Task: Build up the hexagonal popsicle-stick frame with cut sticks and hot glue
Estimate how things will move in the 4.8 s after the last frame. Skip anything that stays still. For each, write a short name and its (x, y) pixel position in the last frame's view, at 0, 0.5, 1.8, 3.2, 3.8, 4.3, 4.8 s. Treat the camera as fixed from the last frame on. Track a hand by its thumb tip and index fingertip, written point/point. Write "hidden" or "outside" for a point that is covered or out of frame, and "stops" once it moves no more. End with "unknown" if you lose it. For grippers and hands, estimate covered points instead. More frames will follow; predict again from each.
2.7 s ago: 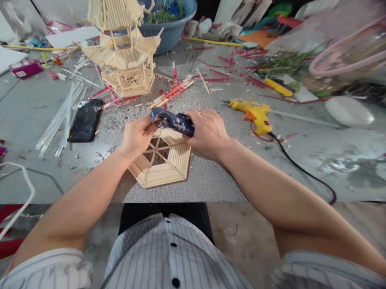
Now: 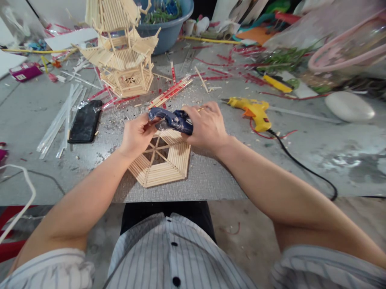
dark blue cutting pliers: (182, 122) (182, 123) (182, 124) (189, 116) stops
short cut wooden stick: (153, 121) (152, 122) hidden (166, 158) stops
left hand: (156, 124)/(156, 127) (158, 125)/(157, 127) (160, 123)/(158, 122) (163, 158)/(164, 159) (159, 163)/(164, 164) (162, 163)/(161, 165) (163, 163)/(159, 167)
right hand: (183, 132)/(181, 114) (184, 133)/(180, 114) (184, 132)/(182, 120) (178, 126)/(191, 110) (177, 129)/(190, 113) (179, 129)/(190, 113) (182, 125)/(192, 110)

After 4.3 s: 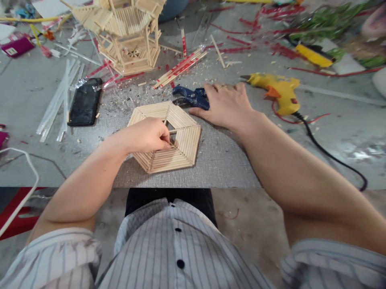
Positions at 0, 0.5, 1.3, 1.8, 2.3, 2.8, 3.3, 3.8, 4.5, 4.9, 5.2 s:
dark blue cutting pliers: (200, 98) (201, 97) (201, 97) (201, 97) (210, 80) (197, 101) (196, 105) (196, 106) (194, 108) stops
short cut wooden stick: (171, 144) (170, 144) (170, 144) (170, 143) (167, 116) (166, 105) (163, 108) hidden hidden hidden hidden
left hand: (168, 148)/(166, 151) (168, 148)/(164, 153) (168, 148)/(164, 151) (167, 149)/(164, 151) (170, 115)/(169, 121) (170, 104)/(163, 114) (173, 103)/(166, 114) (171, 103)/(165, 113) (166, 105)/(161, 118) (164, 105)/(161, 118) (167, 106)/(161, 118)
right hand: (186, 112)/(200, 92) (190, 107)/(203, 89) (188, 107)/(201, 88) (188, 110)/(202, 89) (204, 99)/(211, 67) (196, 114)/(187, 90) (194, 116)/(187, 96) (193, 117)/(187, 98) (194, 118)/(188, 100) (194, 118)/(189, 101) (194, 118)/(190, 102)

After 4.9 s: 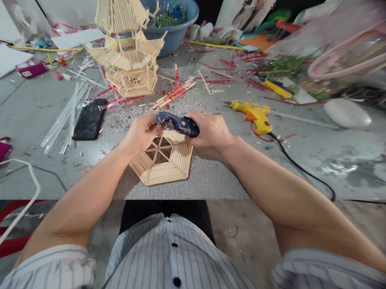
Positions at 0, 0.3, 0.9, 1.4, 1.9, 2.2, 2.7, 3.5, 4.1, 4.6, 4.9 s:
left hand: (163, 125)/(160, 135) (166, 125)/(160, 136) (168, 123)/(159, 130) (168, 123)/(157, 132) (170, 123)/(161, 131) (171, 125)/(162, 130) (166, 127)/(161, 131) (169, 127)/(164, 128) (168, 123)/(162, 132) stops
right hand: (188, 136)/(184, 121) (188, 136)/(185, 122) (189, 131)/(186, 113) (188, 134)/(184, 117) (187, 134)/(183, 118) (187, 134)/(183, 120) (189, 135)/(184, 121) (188, 135)/(185, 124) (189, 131)/(186, 113) (188, 133)/(184, 116) (188, 134)/(183, 117)

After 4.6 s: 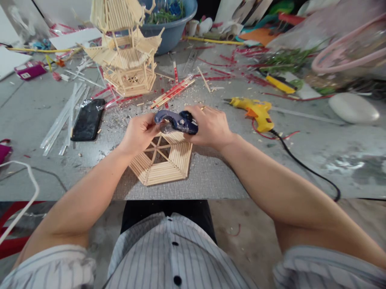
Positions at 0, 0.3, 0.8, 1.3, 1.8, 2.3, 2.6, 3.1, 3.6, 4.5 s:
dark blue cutting pliers: (186, 123) (186, 124) (186, 125) (186, 124) (186, 125) (186, 125) (186, 125) (197, 108) (189, 117) (191, 119)
short cut wooden stick: hidden hidden hidden hidden hidden hidden hidden (164, 132) (168, 157) (166, 158)
left hand: (166, 122)/(160, 130) (166, 122)/(162, 130) (166, 123)/(160, 131) (167, 123)/(159, 131) (166, 123)/(162, 131) (162, 125)/(161, 130) (162, 126)/(160, 130) (167, 134)/(164, 139) (166, 160)/(165, 161) (165, 163)/(161, 164)
right hand: (187, 132)/(183, 114) (187, 133)/(182, 115) (187, 134)/(183, 118) (187, 134)/(182, 116) (188, 134)/(183, 118) (187, 134)/(184, 120) (187, 134)/(184, 121) (187, 119)/(196, 102) (180, 129)/(190, 112) (181, 127)/(188, 110)

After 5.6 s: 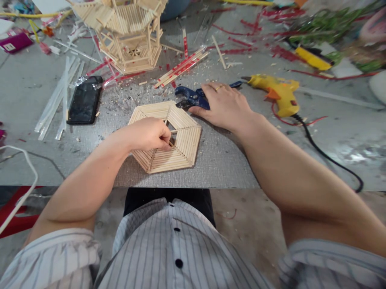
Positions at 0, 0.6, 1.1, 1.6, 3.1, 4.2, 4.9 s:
dark blue cutting pliers: (200, 99) (202, 95) (204, 87) stops
short cut wooden stick: (171, 144) (170, 144) (168, 143) (165, 106) (151, 88) stops
yellow hot glue gun: (279, 89) (279, 89) (279, 89) (279, 75) (212, 98) stops
left hand: (169, 150)/(163, 152) (169, 150)/(163, 151) (168, 148)/(163, 149) (167, 110)/(164, 113) (150, 87)/(148, 96) stops
right hand: (187, 109)/(195, 90) (189, 104)/(196, 90) (273, 69)/(280, 68) (262, 93)/(274, 87) (189, 119)/(199, 112) stops

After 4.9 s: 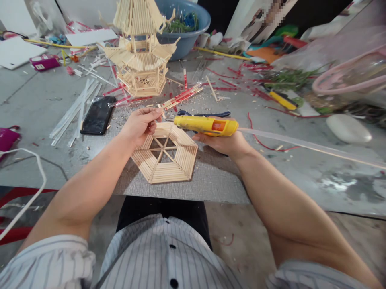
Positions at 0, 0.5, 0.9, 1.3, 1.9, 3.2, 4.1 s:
short cut wooden stick: (162, 112) (162, 111) (162, 111) (163, 112) (163, 112) (170, 120) (170, 120)
yellow hot glue gun: (207, 125) (207, 126) (209, 124) (209, 124) (209, 124) (214, 112) (215, 112)
left hand: (161, 111)/(159, 118) (162, 111)/(159, 118) (161, 111)/(159, 118) (163, 112)/(160, 119) (163, 112)/(160, 119) (172, 125)/(168, 127) (172, 124)/(167, 127)
right hand: (190, 139)/(199, 134) (190, 138)/(198, 134) (192, 138)/(197, 132) (193, 138)/(197, 130) (192, 138)/(195, 129) (218, 115)/(207, 123) (215, 116)/(209, 126)

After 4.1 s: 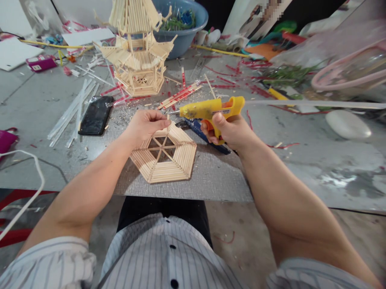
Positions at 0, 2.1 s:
yellow hot glue gun: (212, 110) (258, 102)
right hand: (213, 115)/(207, 125) (247, 109)/(253, 106)

